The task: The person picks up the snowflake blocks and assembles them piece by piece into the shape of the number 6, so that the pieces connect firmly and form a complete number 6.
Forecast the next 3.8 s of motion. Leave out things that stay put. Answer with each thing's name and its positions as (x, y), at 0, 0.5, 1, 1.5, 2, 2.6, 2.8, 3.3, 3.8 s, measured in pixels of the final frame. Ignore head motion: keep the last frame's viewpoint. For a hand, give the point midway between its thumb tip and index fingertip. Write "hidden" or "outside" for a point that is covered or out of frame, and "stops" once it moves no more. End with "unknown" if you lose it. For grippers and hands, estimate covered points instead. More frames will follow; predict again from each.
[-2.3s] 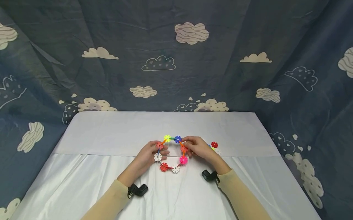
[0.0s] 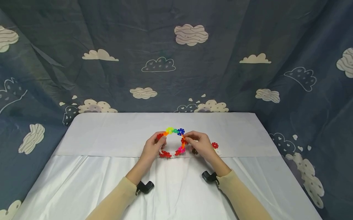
multicolored snowflake block ring: (172, 144) (171, 145) (170, 148) (170, 149) stops
brown snowflake block: (195, 151) (195, 151) (195, 151) (195, 151) (195, 151) (185, 129) (170, 128) (177, 125) (182, 137)
right hand: (189, 137) (187, 139) (186, 142) (191, 138) (203, 146) (189, 129) (176, 127) (182, 124) (187, 138)

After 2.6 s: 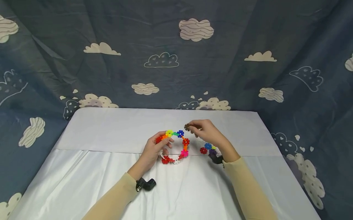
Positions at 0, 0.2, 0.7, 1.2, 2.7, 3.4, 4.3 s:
multicolored snowflake block ring: (173, 147) (173, 147) (172, 148) (172, 149) (174, 155) stops
brown snowflake block: (188, 127) (172, 126) (179, 122) (183, 134) (186, 136) (173, 133) (165, 139)
left hand: (175, 135) (175, 135) (173, 136) (173, 136) (167, 144) stops
right hand: (191, 127) (178, 125) (184, 121) (188, 135) (192, 136) (178, 131) (171, 137)

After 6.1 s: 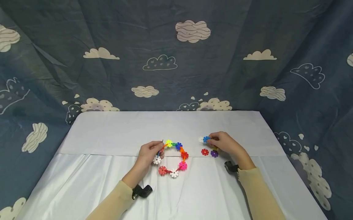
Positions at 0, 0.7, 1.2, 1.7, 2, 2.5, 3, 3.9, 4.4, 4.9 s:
light blue snowflake block: (206, 140) (174, 132) (167, 137) (167, 137) (166, 137) (166, 140) (166, 140) (165, 143) stops
white snowflake block: (201, 140) (201, 140) (201, 140) (201, 140) (201, 140) (201, 140) (201, 140) (202, 140) (182, 134) (175, 135)
right hand: (212, 143) (180, 133) (174, 136) (174, 137) (174, 137) (173, 140) (173, 140) (207, 140) (188, 134) (178, 136)

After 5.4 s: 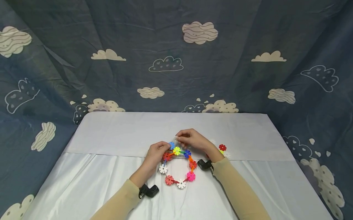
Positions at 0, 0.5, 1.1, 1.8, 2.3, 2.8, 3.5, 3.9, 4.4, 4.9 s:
multicolored snowflake block ring: (179, 167) (178, 170) (176, 170) (176, 171) (175, 172) stops
light blue snowflake block: (172, 145) (172, 147) (171, 147) (170, 151) stops
white snowflake block: (212, 143) (212, 143) (212, 143) (210, 141) (208, 139) (175, 139) (173, 140) stops
right hand: (181, 139) (180, 141) (178, 139) (213, 137) (212, 136) (182, 135) (179, 138) stops

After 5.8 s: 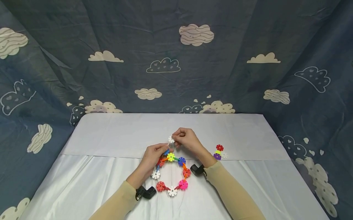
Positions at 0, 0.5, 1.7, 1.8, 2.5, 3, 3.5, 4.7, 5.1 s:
white snowflake block: (172, 139) (172, 138) (171, 139) (171, 139) (171, 139) (169, 142) (169, 141) (166, 143) (164, 144)
right hand: (178, 137) (179, 135) (178, 137) (178, 136) (177, 136) (175, 138) (175, 137) (174, 138) (205, 132)

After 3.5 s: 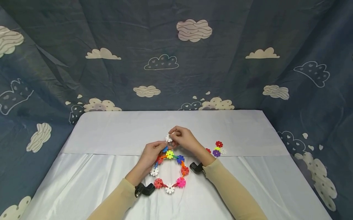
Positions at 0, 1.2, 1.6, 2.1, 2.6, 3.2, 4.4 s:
light blue snowflake block: (164, 149) (162, 151) (159, 152) stops
white snowflake block: (169, 138) (166, 140) (163, 141) stops
red snowflake block: (219, 144) (219, 144) (219, 144) (219, 144) (220, 144) (184, 135) (165, 140)
left hand: (173, 142) (170, 141) (168, 142) stops
right hand: (174, 134) (173, 135) (204, 129) (222, 142) (223, 144) (191, 136) (171, 140)

